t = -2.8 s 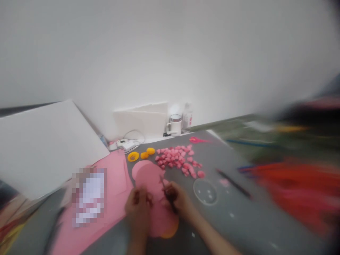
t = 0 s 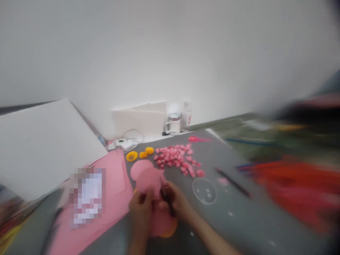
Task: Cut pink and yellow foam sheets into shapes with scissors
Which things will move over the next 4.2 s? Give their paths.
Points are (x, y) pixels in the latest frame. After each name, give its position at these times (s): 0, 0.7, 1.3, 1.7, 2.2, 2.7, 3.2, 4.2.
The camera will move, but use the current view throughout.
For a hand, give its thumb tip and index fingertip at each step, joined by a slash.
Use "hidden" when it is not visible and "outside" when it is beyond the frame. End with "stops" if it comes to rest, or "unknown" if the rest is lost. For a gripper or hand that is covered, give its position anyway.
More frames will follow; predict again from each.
left hand: (152, 190)/(151, 200) (156, 188)/(155, 197) (151, 188)/(152, 199) (145, 186)/(144, 197) (154, 188)/(152, 196) (157, 188)/(158, 195) (154, 188)/(154, 198) (155, 188)/(154, 199)
right hand: (160, 206)/(162, 193) (159, 203)/(163, 194) (160, 199)/(163, 191) (156, 209)/(162, 197) (160, 205)/(161, 192) stops

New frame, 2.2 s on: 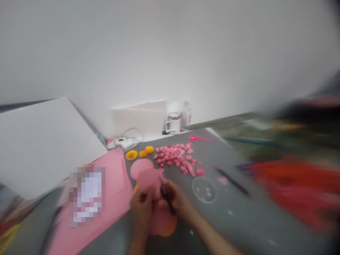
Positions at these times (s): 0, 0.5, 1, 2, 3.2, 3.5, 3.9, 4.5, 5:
left hand: (153, 187)/(152, 195) (157, 187)/(157, 194) (154, 187)/(154, 196) (154, 187)/(154, 198) (146, 185)/(145, 196) (148, 187)/(146, 197) (151, 187)/(149, 197) (157, 188)/(156, 198) (151, 186)/(149, 198)
right hand: (159, 204)/(161, 191) (159, 203)/(162, 192) (158, 204)/(164, 191) (158, 203)/(165, 192) (156, 207)/(161, 190) (156, 211)/(159, 188) (158, 206)/(159, 189) stops

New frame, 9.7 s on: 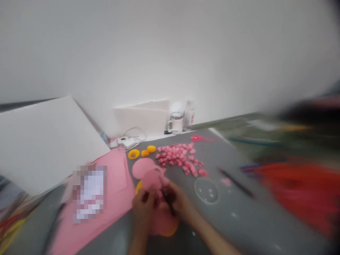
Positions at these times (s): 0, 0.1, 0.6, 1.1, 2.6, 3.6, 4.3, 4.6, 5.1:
left hand: (154, 187)/(154, 198) (155, 187)/(154, 199) (152, 186)/(151, 199) (152, 187)/(152, 200) (149, 186)/(150, 196) (159, 187)/(159, 193) (155, 187)/(153, 194) (153, 186)/(152, 195) (149, 185)/(148, 194)

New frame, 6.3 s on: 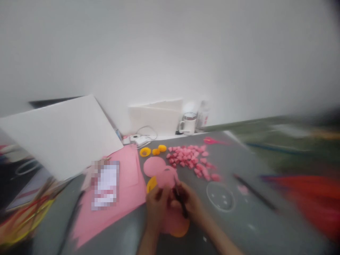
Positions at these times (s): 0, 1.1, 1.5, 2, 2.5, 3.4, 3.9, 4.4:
left hand: (169, 185)/(169, 197) (161, 184)/(162, 196) (159, 183)/(161, 196) (164, 185)/(165, 196) (165, 186)/(165, 199) (161, 184)/(162, 196) (170, 186)/(167, 202) (171, 186)/(170, 200)

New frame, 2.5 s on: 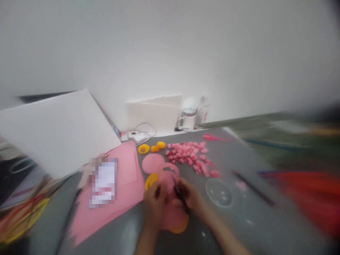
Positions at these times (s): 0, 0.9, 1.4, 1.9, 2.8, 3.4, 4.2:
left hand: (164, 183)/(164, 196) (160, 181)/(161, 194) (169, 184)/(166, 199) (170, 183)/(168, 198) (165, 184)/(164, 198) (164, 183)/(163, 197) (169, 183)/(169, 191)

